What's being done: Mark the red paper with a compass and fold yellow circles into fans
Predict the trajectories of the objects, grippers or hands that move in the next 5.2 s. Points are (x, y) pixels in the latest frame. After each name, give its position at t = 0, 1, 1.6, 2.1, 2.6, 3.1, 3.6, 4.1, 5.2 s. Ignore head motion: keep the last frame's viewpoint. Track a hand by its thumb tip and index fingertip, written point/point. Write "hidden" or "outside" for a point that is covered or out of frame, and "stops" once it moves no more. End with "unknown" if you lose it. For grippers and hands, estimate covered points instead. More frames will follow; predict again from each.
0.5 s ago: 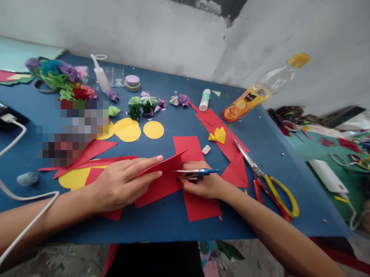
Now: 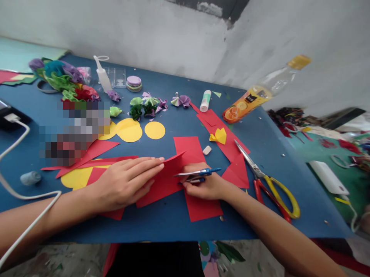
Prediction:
folded red paper sheet: (163, 180) (163, 174) stops
left hand: (150, 179)/(161, 167) (153, 182)/(162, 158) stops
right hand: (184, 182)/(185, 186) (178, 184)/(184, 188) (185, 183)/(190, 188) (180, 181)/(186, 185) (190, 178)/(192, 182) (186, 179)/(189, 184) (187, 184)/(189, 188) (191, 179)/(194, 184) (181, 180)/(185, 182)

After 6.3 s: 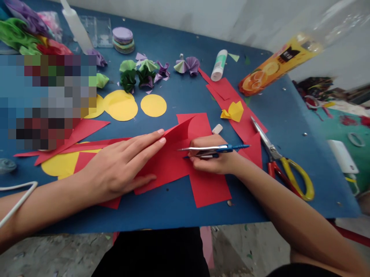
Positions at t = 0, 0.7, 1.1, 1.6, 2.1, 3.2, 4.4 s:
blue and silver drawing compass: (213, 150) (213, 145) (209, 146) (209, 147) (212, 143) (209, 144) (220, 130)
right hand: (191, 157)/(195, 161) (190, 155)/(192, 156) (185, 153)/(185, 154) (187, 154)/(188, 156) (189, 151)/(190, 152) (186, 150)/(186, 151) (205, 124)/(202, 120)

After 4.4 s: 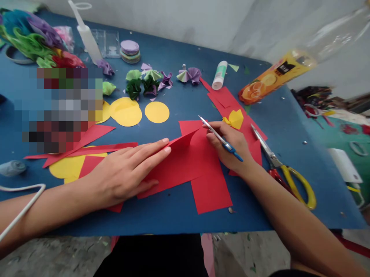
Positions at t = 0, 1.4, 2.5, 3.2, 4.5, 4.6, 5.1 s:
folded red paper sheet: (175, 162) (175, 168) (169, 171) (165, 156) stops
blue and silver drawing compass: (221, 138) (198, 132) stops
small white eraser: (219, 136) (219, 136) (182, 161) (175, 140) (177, 152) (181, 142) (183, 145)
left hand: (154, 172)/(172, 148) (154, 190)/(176, 181) (147, 171)/(168, 162) (155, 166)/(168, 153) stops
right hand: (206, 132)/(203, 127) (241, 108)/(230, 104) (187, 166)/(181, 160) (178, 143)/(173, 142) (184, 150)/(178, 150) (184, 152)/(179, 151) (186, 153)/(182, 151)

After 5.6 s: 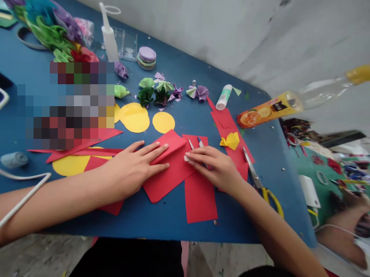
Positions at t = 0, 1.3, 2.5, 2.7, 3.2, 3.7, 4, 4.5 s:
folded red paper sheet: (166, 166) (162, 160) (165, 159) (166, 159) (165, 159) (165, 159) (165, 159) hidden
small white eraser: (187, 158) (178, 176) (193, 166) (193, 168) (191, 166) (189, 172) (183, 179) (192, 171)
left hand: (147, 173)/(167, 165) (177, 183)/(183, 154) unknown
right hand: (191, 161)/(184, 158) (184, 174)/(181, 173) (190, 175)/(189, 180) (190, 176)/(190, 181) (188, 175)/(188, 179) (188, 174)/(189, 178) (191, 172)/(190, 176) (195, 171)/(194, 175)

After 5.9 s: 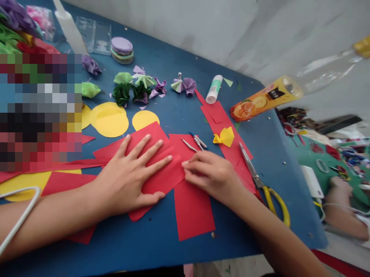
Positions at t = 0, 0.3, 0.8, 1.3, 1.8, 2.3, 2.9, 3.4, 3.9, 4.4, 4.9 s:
folded red paper sheet: (150, 168) (152, 168) (154, 168) (153, 171) (147, 172) (138, 174) (165, 176) (173, 170) (164, 175) (172, 191) (162, 176)
small white eraser: (184, 164) (190, 159) (203, 135) (207, 135) (211, 135) stops
right hand: (185, 170)/(184, 175) (185, 169)/(183, 172) (207, 139)/(203, 134) (198, 145)/(198, 134) (203, 159)/(194, 152) (180, 172)/(169, 169) (203, 163)/(203, 151) (184, 191)/(178, 162) (182, 183)/(178, 157) (196, 180)/(185, 177) (177, 183)/(179, 144)

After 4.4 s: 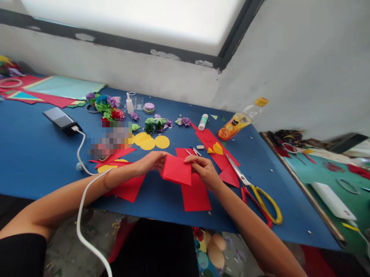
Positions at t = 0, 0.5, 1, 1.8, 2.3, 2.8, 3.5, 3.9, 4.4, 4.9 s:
folded red paper sheet: (177, 169) (172, 164) (172, 164) (171, 173) (172, 174) (172, 174) (172, 173) (172, 176) (169, 175) (169, 174)
left hand: (170, 153)/(175, 161) (173, 165)/(173, 157) (171, 164)/(171, 157) (165, 169)/(171, 166) (171, 179)/(173, 165) (166, 178)/(172, 166) (169, 181)/(172, 169) (170, 185)/(168, 174) (167, 193)/(166, 185) (166, 190)/(166, 185)
right hand: (188, 162)/(183, 163) (180, 166)/(181, 150) (180, 166)/(180, 153) (178, 174)/(176, 161) (179, 172)/(172, 164) (183, 176)/(170, 165) (214, 148)/(208, 143) (204, 150)/(202, 147) (200, 153)/(190, 154) (195, 150)/(194, 155)

